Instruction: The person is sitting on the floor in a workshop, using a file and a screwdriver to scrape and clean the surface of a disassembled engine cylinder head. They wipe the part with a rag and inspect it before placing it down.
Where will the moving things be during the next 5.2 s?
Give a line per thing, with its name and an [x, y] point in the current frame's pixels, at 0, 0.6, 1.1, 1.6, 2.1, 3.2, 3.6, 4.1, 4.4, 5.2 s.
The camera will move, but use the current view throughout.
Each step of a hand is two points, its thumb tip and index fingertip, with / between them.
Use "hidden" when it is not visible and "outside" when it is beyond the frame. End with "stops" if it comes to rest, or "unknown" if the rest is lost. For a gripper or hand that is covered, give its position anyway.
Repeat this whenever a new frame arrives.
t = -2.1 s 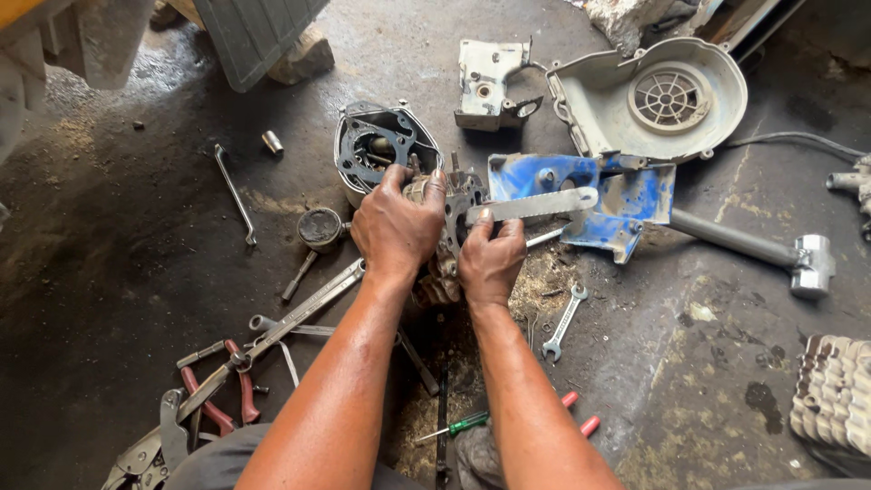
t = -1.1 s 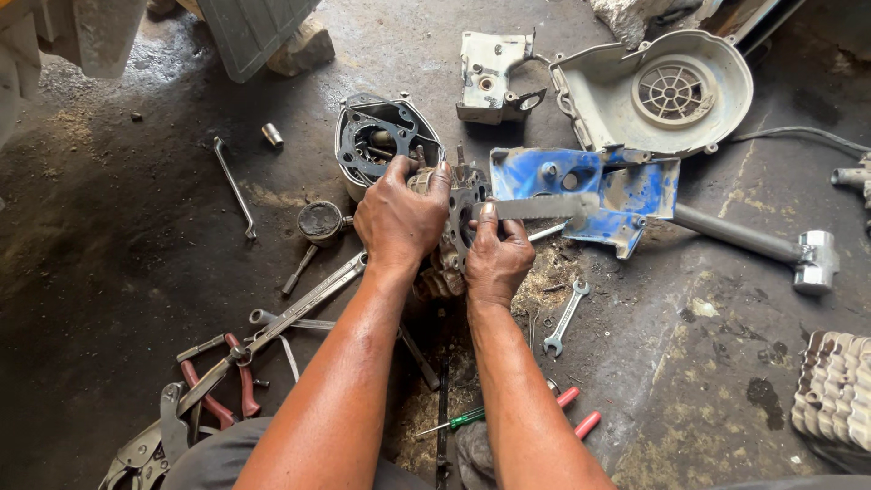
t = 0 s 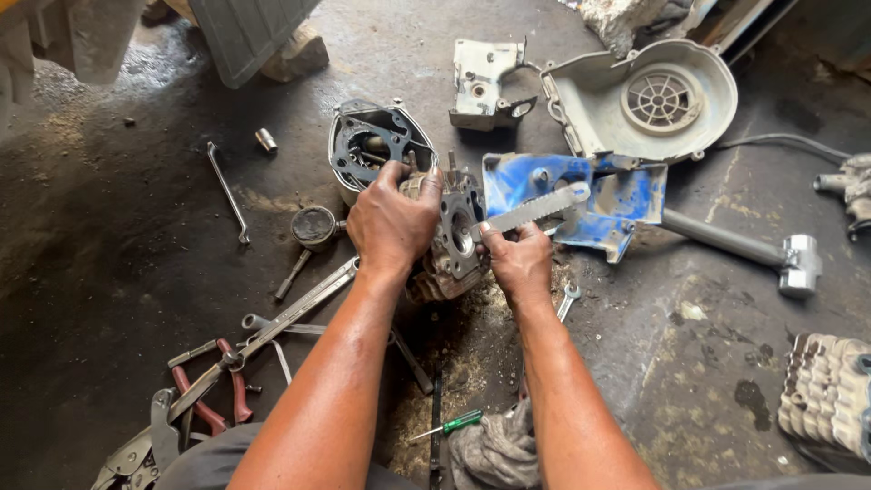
finned engine cylinder head: [446, 234] [446, 234] [444, 231] [447, 232] [453, 242] [451, 249] [446, 249] [447, 249] [450, 248] [463, 241]
flat serrated metal file: [531, 211] [501, 172] [508, 182] [515, 186] [497, 233] [505, 249] [493, 250] [493, 245] [509, 277] [532, 303]
left hand: [433, 173]/[406, 175] [437, 174]/[409, 179] [432, 174]/[408, 177] [437, 172]/[408, 170] [458, 186]/[424, 174] [460, 197]/[438, 186] [459, 196]/[435, 182] [460, 195]/[435, 182] [461, 196]/[437, 181] [480, 244]/[400, 175]
right hand: [486, 225]/[497, 229] [479, 211]/[481, 216] [480, 210]/[484, 209] [483, 230]/[485, 228] [482, 277]/[483, 273] [470, 253]/[461, 245] [470, 259]/[460, 247] [467, 261]/[456, 254] [487, 273]/[471, 255] [530, 294]/[523, 250]

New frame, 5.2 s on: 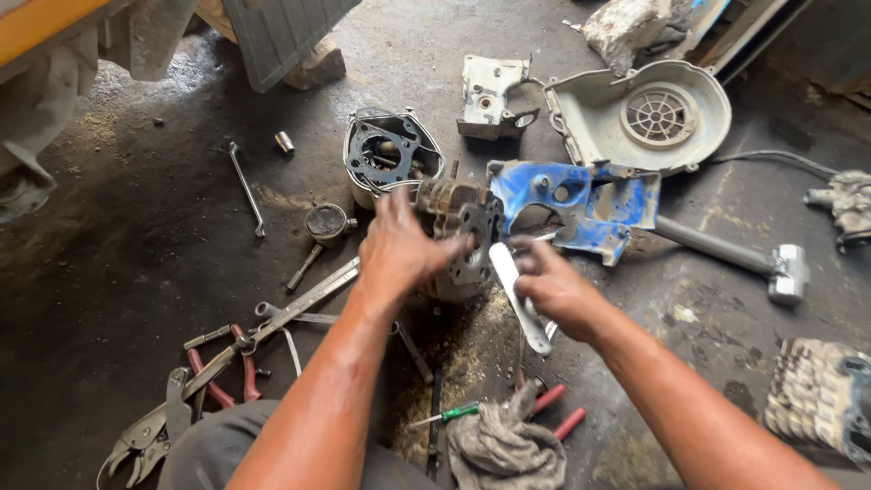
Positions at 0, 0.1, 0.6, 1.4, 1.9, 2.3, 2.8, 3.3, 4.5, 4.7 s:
finned engine cylinder head: [456, 238] [453, 226] [451, 232] [435, 239] [437, 239] [433, 236] [435, 235] [433, 230] [437, 236] [439, 239]
flat serrated metal file: [520, 299] [515, 307] [518, 294] [472, 212] [471, 216] [463, 216] [464, 221] [464, 213] [474, 247] [483, 254]
left hand: [471, 241]/[399, 176] [468, 271]/[408, 225] [428, 246]/[418, 218] [425, 244]/[416, 211] [426, 246]/[418, 212] [424, 244]/[418, 211] [427, 239]/[417, 208] [424, 236]/[417, 210] [428, 241]/[421, 211] [429, 243]/[419, 209]
right hand: [518, 290]/[512, 250] [511, 309]/[501, 283] [512, 303]/[509, 290] [468, 230]/[462, 236] [467, 244]/[448, 234] [458, 246]/[458, 237] [452, 243]/[461, 238] [449, 242]/[454, 237] [460, 251]/[457, 252] [462, 251]/[476, 267]

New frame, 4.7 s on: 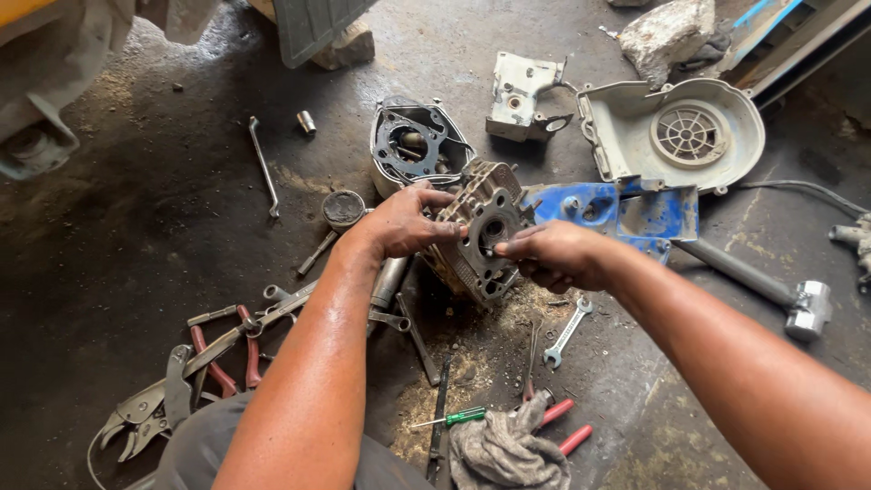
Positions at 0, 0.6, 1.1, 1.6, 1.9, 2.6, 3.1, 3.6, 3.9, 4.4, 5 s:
flat serrated metal file: [520, 255] [525, 254] [541, 263] [515, 246] [509, 240] [527, 209] [520, 229] [515, 247] [535, 259] [536, 213] [572, 302]
right hand: [499, 249]/[512, 267] [509, 243]/[526, 266] [524, 248]/[520, 255] [515, 243]/[520, 244] [504, 245]/[513, 244] [508, 240]/[507, 226] [508, 245]/[510, 240] [516, 243]/[524, 241] [542, 263]/[534, 251] [527, 239]/[511, 224] [590, 323]/[593, 330]

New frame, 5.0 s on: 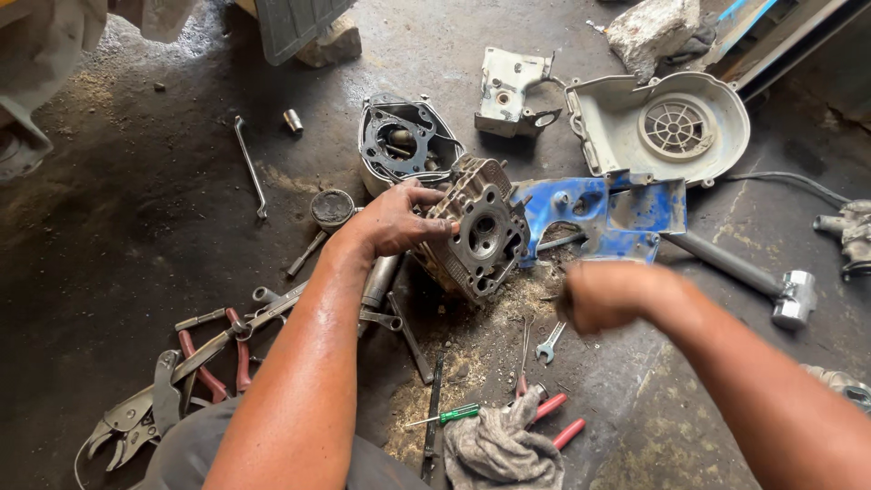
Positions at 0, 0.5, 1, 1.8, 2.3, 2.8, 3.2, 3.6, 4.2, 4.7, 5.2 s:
flat serrated metal file: [562, 301] [594, 377] stops
green-handled screwdriver: [444, 415] [445, 418] [539, 226] [506, 226] [504, 226] [504, 220] [506, 217] hidden hidden hidden [516, 228]
right hand: [583, 320]/[586, 326] [468, 425]/[457, 406] [519, 240]/[519, 230] [498, 225]/[499, 220] [498, 230]/[500, 222] [498, 222]/[501, 218] [511, 219]/[509, 210] [488, 235]/[487, 226] [490, 238]/[475, 235] [498, 214]/[496, 198] [497, 228]/[505, 227]

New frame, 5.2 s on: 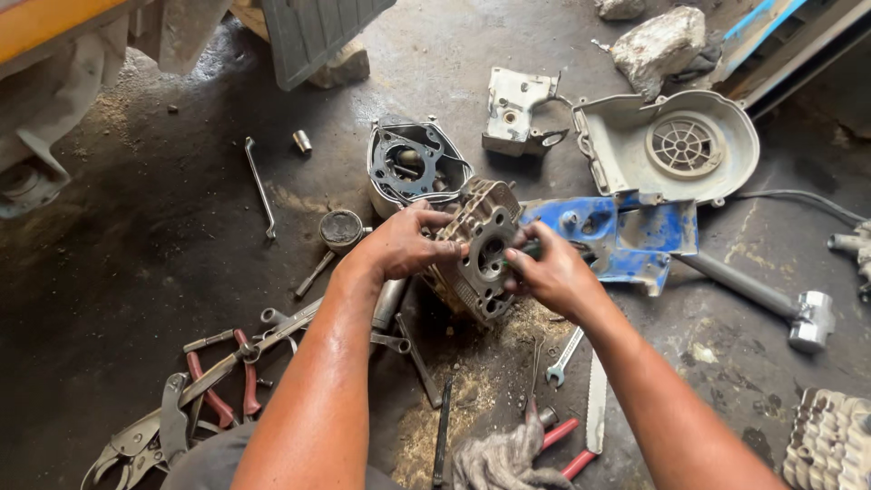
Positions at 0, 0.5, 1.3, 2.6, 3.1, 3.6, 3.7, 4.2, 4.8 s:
green-handled screwdriver: [523, 250] [494, 281] hidden hidden [496, 250] [514, 242] [506, 250] [509, 243] [503, 248]
right hand: [504, 249]/[512, 248] [494, 277]/[499, 281] [497, 267]/[489, 252] [508, 245]/[501, 227] [500, 257]/[488, 242] [502, 244]/[502, 239] [491, 254]/[487, 243] [499, 243]/[497, 235] [482, 257]/[487, 248]

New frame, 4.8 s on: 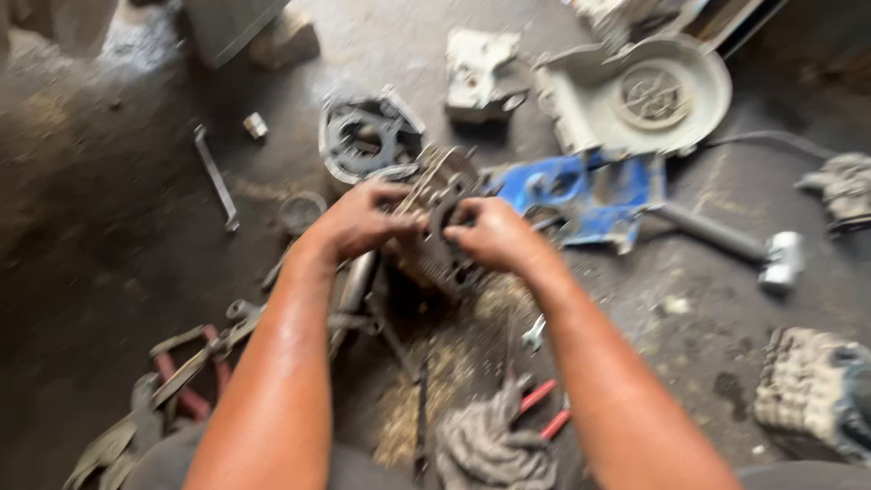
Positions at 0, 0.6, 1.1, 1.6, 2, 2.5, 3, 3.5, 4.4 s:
green-handled screwdriver: [467, 222] [463, 227] [473, 219] [490, 219] [504, 220] [480, 212] hidden hidden hidden
right hand: [447, 233]/[453, 225] [461, 215]/[467, 222] [457, 215]/[466, 215] [458, 226]/[458, 219] [500, 213]/[498, 216] [475, 216]/[478, 215] [466, 224]/[470, 227] [457, 215]/[462, 223] [468, 232]/[475, 226]

